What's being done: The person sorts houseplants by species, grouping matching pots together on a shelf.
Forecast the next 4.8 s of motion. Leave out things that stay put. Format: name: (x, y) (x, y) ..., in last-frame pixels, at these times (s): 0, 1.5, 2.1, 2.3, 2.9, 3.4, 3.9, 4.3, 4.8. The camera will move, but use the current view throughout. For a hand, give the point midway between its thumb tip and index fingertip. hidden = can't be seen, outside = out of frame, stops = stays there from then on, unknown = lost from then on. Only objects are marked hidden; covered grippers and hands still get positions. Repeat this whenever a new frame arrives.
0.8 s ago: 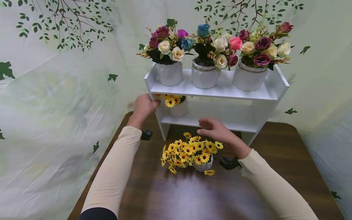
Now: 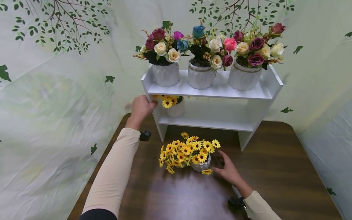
white pot of yellow sunflowers: (201, 155) (219, 147) (229, 133) (223, 126) (209, 110) (202, 107) (202, 106) (198, 106) (198, 106)
right hand: (210, 159) (208, 151) (216, 138) (212, 132) (202, 113) (196, 105) (200, 101) (197, 102) (198, 105)

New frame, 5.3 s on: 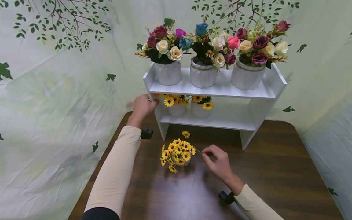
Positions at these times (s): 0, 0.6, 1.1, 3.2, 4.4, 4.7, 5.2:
white pot of small yellow sunflowers: (178, 153) (178, 153) (178, 154) hidden (239, 120) (235, 115) (231, 110)
right hand: (198, 152) (191, 162) (176, 156) unknown

